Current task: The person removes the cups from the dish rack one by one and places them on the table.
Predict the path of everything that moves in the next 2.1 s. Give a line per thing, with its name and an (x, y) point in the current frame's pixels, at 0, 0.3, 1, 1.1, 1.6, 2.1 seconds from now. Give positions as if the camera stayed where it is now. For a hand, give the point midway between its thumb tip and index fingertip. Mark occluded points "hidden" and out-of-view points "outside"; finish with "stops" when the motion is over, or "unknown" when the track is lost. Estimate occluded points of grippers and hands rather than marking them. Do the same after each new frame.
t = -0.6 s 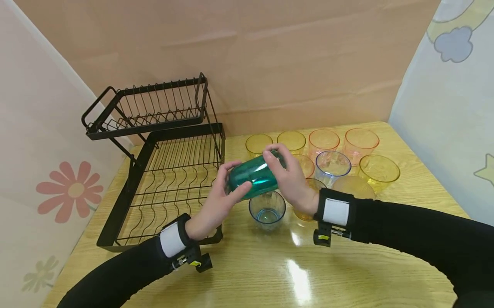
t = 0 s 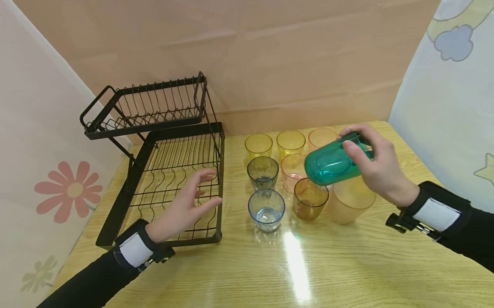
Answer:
green plastic cup: (337, 161) (370, 158) (409, 182) (406, 188) (390, 202) (386, 201)
left hand: (220, 186) (191, 177) (161, 172) (162, 171) (187, 169) (206, 168)
right hand: (351, 139) (385, 138) (414, 165) (410, 172) (388, 191) (381, 196)

